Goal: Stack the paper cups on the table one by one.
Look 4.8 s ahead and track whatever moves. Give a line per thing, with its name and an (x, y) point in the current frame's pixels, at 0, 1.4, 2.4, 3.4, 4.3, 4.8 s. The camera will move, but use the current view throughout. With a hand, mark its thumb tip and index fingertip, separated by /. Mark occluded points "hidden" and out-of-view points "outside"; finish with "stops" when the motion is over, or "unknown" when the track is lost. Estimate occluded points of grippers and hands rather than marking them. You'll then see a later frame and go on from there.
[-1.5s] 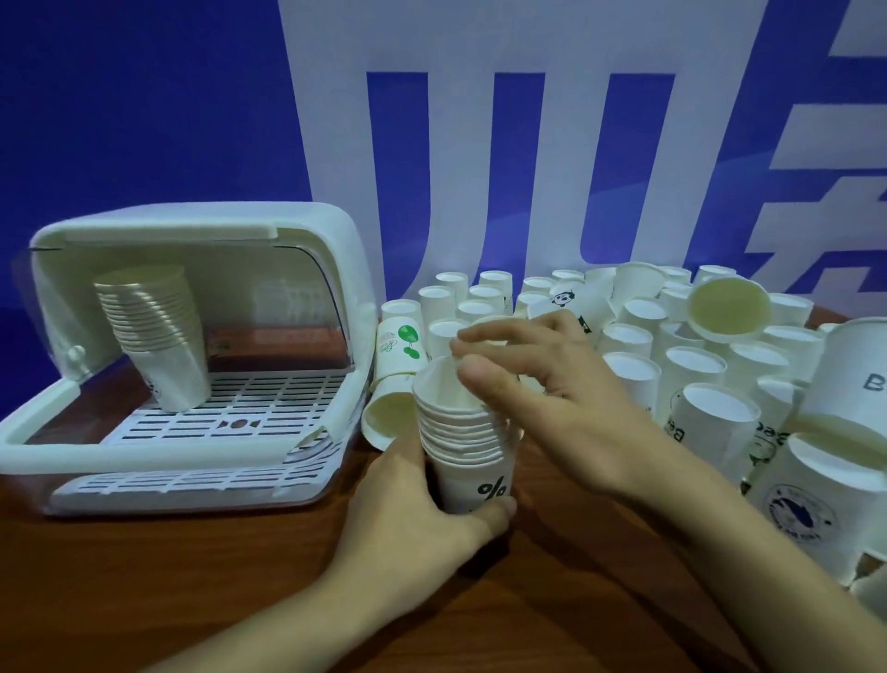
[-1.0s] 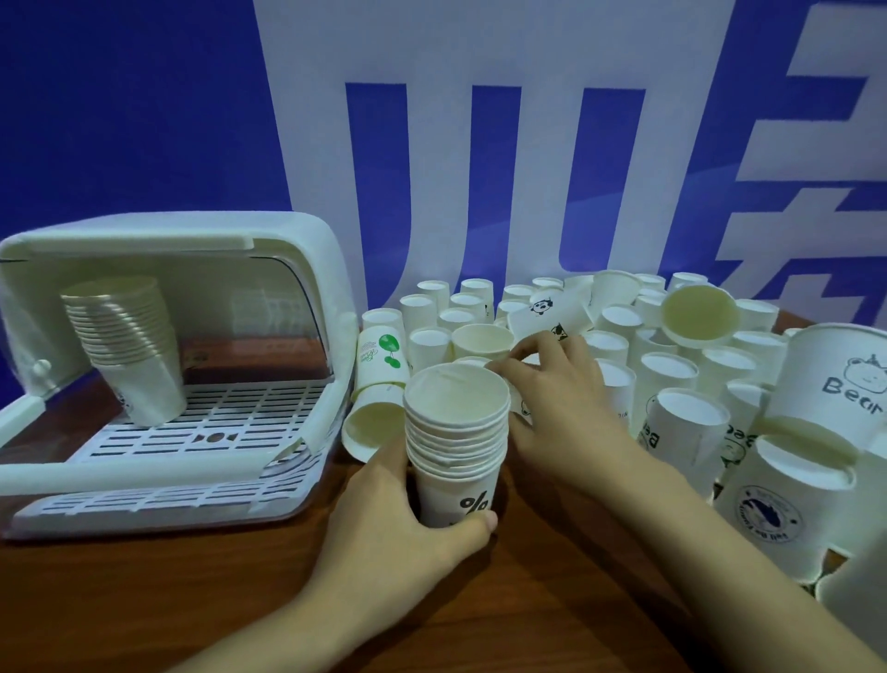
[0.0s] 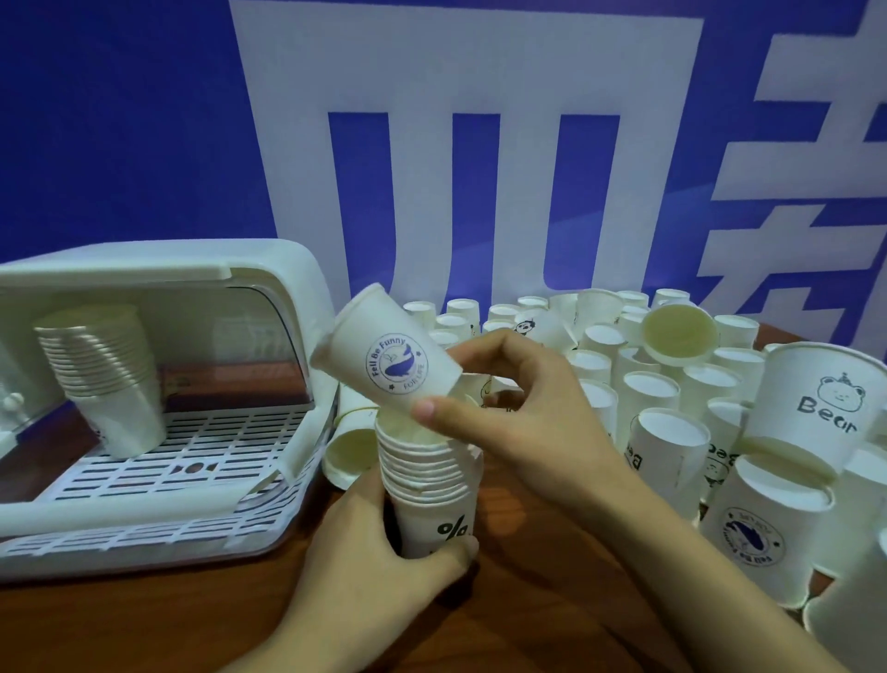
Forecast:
paper cup with Bear print: hidden (515, 421) (421, 352) (401, 374) hidden hidden
white paper cup with faint print: (465, 366) (465, 366) (465, 366) (465, 366) (465, 366) (510, 443)
right hand: (413, 411)/(446, 373) (516, 418)/(521, 373) (434, 392)/(470, 328) (428, 386)/(416, 301) (520, 430)/(452, 376) (537, 450)/(481, 384)

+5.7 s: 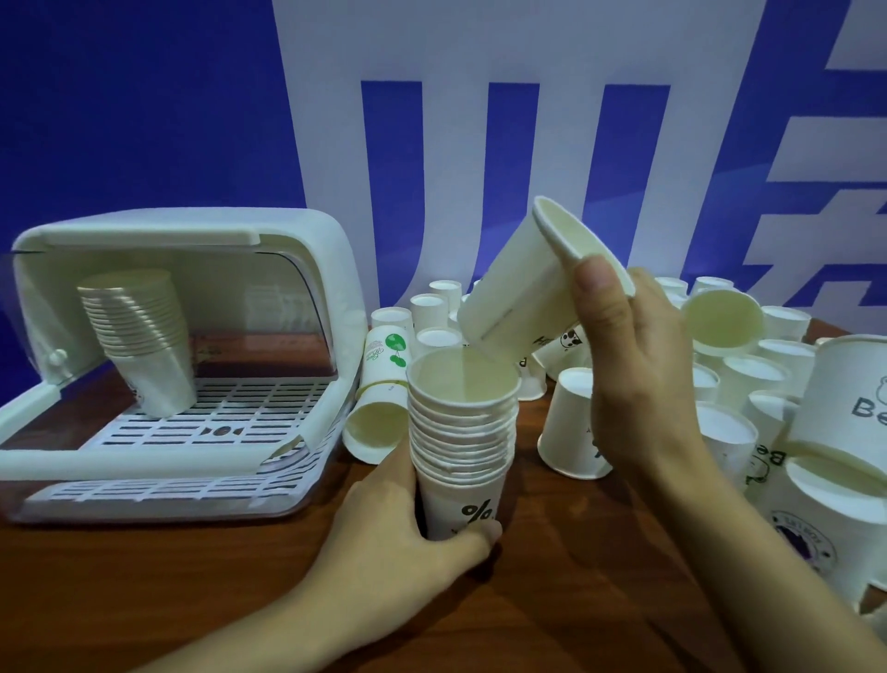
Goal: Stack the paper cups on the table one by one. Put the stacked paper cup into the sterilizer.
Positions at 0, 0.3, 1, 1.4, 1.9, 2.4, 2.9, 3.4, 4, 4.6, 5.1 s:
stack of paper cups with % logo: (463, 447) (465, 454) (468, 442) (467, 443) (464, 444) (463, 455) (464, 443) (470, 445) (451, 430) (166, 355) (207, 354)
white paper cup with faint print: (534, 284) (482, 335) hidden hidden hidden hidden hidden hidden hidden hidden hidden
paper cup with % logo: (572, 425) (572, 425) (572, 425) (568, 422) (539, 282) (436, 318) (460, 359) hidden hidden hidden hidden
left hand: (502, 531)/(471, 455) (501, 527)/(472, 449) (503, 528)/(475, 455) (503, 526)/(477, 453) (504, 527)/(474, 454) (504, 525)/(473, 444) (504, 528)/(473, 444) (507, 522)/(474, 442) (487, 490)/(484, 432) (211, 369)/(203, 385) (264, 406)/(233, 378)
right hand: (596, 264)/(570, 300) (515, 309)/(496, 341) (542, 306)/(511, 342) (548, 411)/(560, 350) (532, 313)/(589, 278) (459, 348)/(513, 283) (508, 335)/(493, 295) (491, 351)/(474, 347) (504, 326)/(463, 342) (494, 356)/(458, 357) (463, 400)/(444, 365)

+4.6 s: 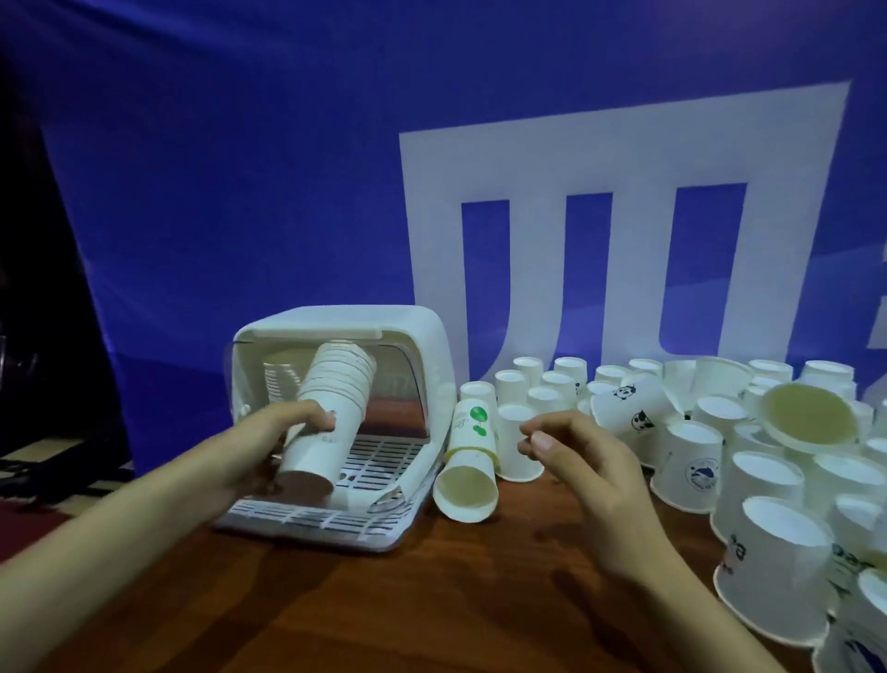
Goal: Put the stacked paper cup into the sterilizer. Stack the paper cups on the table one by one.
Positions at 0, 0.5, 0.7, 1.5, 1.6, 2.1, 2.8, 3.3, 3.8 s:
stack of paper cups with % logo: (327, 420) (342, 417) (344, 410) (341, 404) stops
white paper cup with round logo: (467, 487) (467, 487) (467, 487) (467, 487) (467, 487) (467, 487) (517, 509) (537, 498) (534, 492)
paper cup with green leaf print: (473, 427) (473, 427) (473, 427) (473, 427) (473, 427) (473, 427) (473, 427) (490, 413) (510, 397)
left hand: (344, 429)/(334, 438) (372, 458)/(352, 434) (377, 439)/(327, 437) (349, 437)/(325, 433) (347, 439)/(324, 438) (424, 408)/(408, 432) (504, 468)/(503, 459) (487, 438)/(488, 413) (477, 362)/(465, 383)
right hand: (544, 437)/(520, 434) (519, 469)/(509, 439) (508, 476)/(504, 438) (499, 490)/(493, 459) (497, 494)/(491, 468) (492, 495)/(496, 493) (492, 507)/(531, 402) (521, 522)/(541, 444) (519, 527)/(542, 439)

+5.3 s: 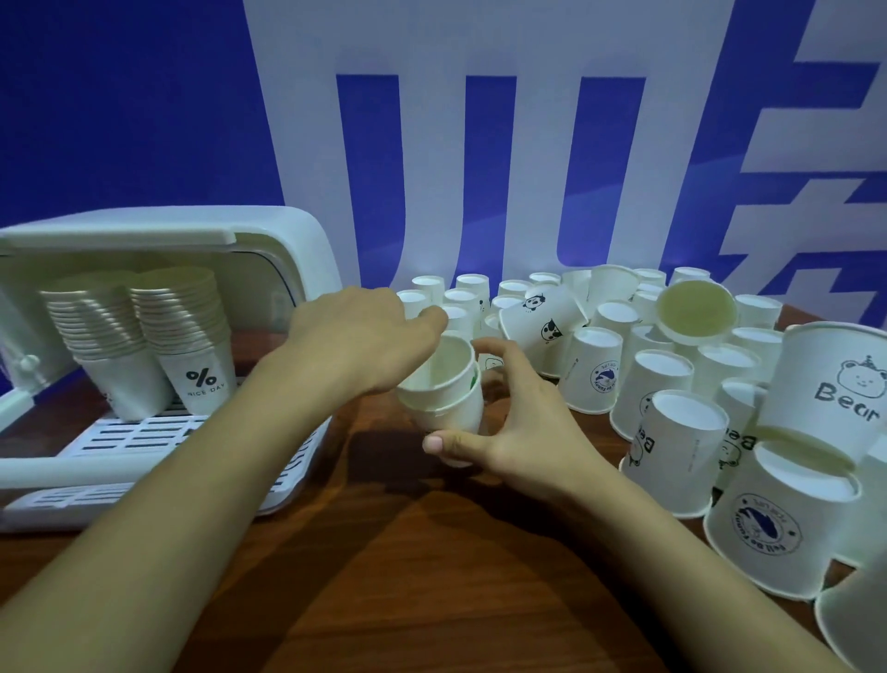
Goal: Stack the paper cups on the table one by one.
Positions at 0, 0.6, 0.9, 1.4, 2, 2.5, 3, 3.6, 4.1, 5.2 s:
white paper cup with round logo: (450, 423) (418, 430) (412, 421) (442, 439) (435, 444) (437, 438) (447, 436) (442, 442) (428, 432) (420, 422)
paper cup with green leaf print: (442, 377) (410, 385) (403, 377) (434, 390) hidden hidden hidden hidden hidden hidden
paper cup with % logo: (437, 344) (437, 344) (459, 362) (490, 298) (407, 352) (429, 378) (444, 376) hidden hidden hidden
paper cup with panda print: (542, 321) (542, 321) (542, 321) (542, 321) (542, 321) (542, 321) (524, 320) (468, 329) (437, 369) hidden
paper cup with Bear print: (501, 357) (501, 357) (501, 357) (501, 357) (501, 357) (501, 357) (501, 357) (498, 359) (494, 362) (468, 346)
left hand: (434, 302)/(398, 341) (450, 432)/(419, 385) (442, 430)/(407, 388) (466, 444)/(439, 390) (460, 445)/(439, 401) (465, 445)/(444, 388) (470, 452)/(452, 401) (473, 448)/(453, 393) (464, 434)/(433, 386) (451, 430)/(426, 381)
right hand: (425, 444)/(465, 343) (479, 416)/(468, 327) (461, 403)/(478, 372) (485, 344)/(544, 308) (440, 376)/(466, 311) (476, 357)/(467, 326) (538, 334)/(521, 255) (436, 345)/(466, 328) (458, 357)/(455, 349) (460, 419)/(451, 366)

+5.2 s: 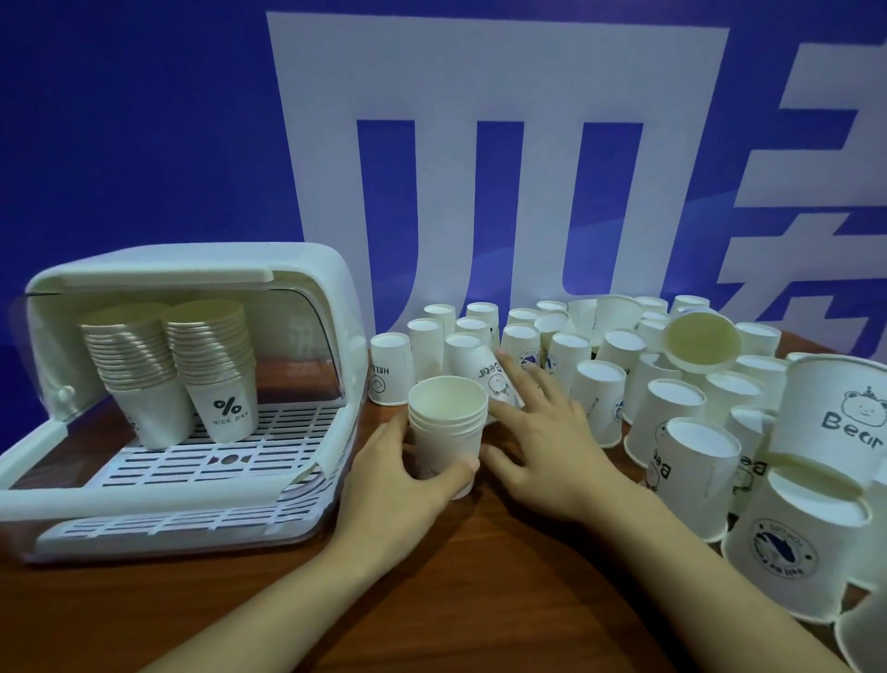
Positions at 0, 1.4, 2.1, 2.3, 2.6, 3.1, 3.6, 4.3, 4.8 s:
white paper cup with round logo: (448, 451) (449, 454) (462, 468) (465, 470) (461, 464) (525, 510) (523, 506) stops
paper cup with Bear print: (485, 375) (505, 419) (440, 367) (456, 379) (459, 403) hidden hidden hidden hidden
paper cup with Bear print: (690, 475) (690, 475) (690, 475) (690, 475) (690, 475) (669, 474) (635, 402) (511, 437) hidden
left hand: (477, 459)/(450, 411) (475, 461)/(448, 413) (486, 470)/(462, 433) (492, 470)/(471, 428) (492, 470)/(466, 414) (547, 532)/(519, 467) (542, 525)/(515, 470) (529, 527)/(517, 469) (537, 524)/(516, 472)
right hand: (480, 447)/(469, 394) (488, 419)/(508, 365) (459, 397)/(457, 384) (476, 397)/(494, 340) (480, 398)/(464, 423) (623, 455)/(602, 370) (620, 436)/(643, 358) (536, 411)/(560, 364) (804, 335)/outside

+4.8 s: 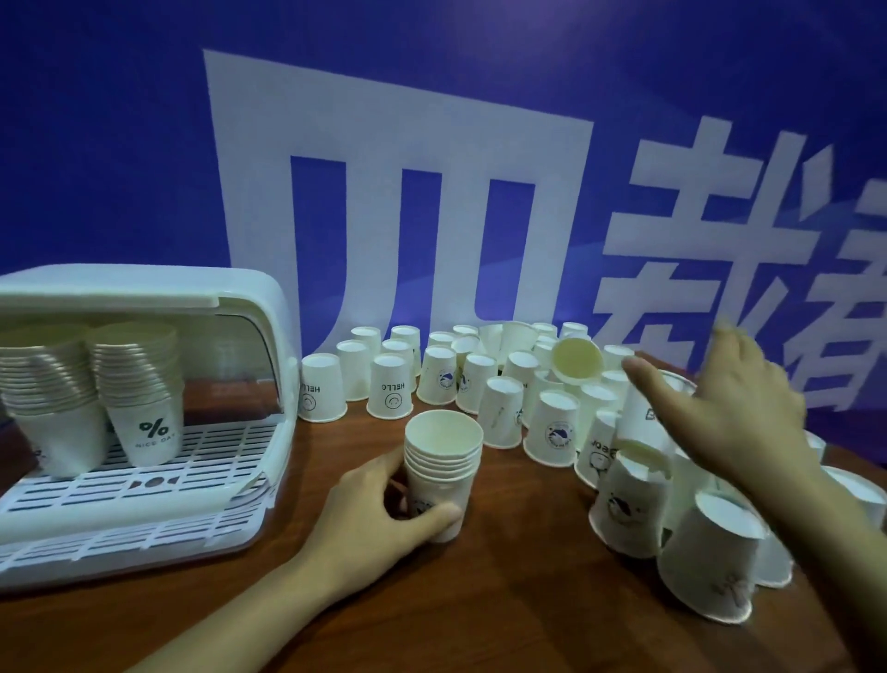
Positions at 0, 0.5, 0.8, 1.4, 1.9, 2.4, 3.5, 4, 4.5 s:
white paper cup with round logo: (441, 493) (440, 493) (445, 491) (440, 494) (438, 487) (439, 488) (437, 489) (395, 451) (391, 449)
paper cup with party-hat Bear print: (651, 412) (646, 403) (589, 355) (445, 418) hidden hidden hidden hidden hidden
paper cup with blue whale logo: (631, 502) (631, 502) (631, 502) (631, 502) (625, 503) (576, 396) (442, 426) hidden hidden
left hand: (457, 507)/(439, 468) (457, 508)/(439, 472) (460, 508)/(440, 473) (456, 508)/(442, 471) (458, 508)/(442, 464) (459, 509)/(444, 468) (453, 508)/(443, 465) (425, 474)/(388, 449) (423, 461)/(383, 430)
right hand: (628, 355)/(716, 325) (601, 378)/(687, 339) (573, 354)/(625, 301) (426, 428)/(469, 345) (604, 483)/(596, 403) (569, 434)/(590, 371) (421, 424)/(448, 395) (405, 349)/(410, 349) (325, 395)/(296, 344)

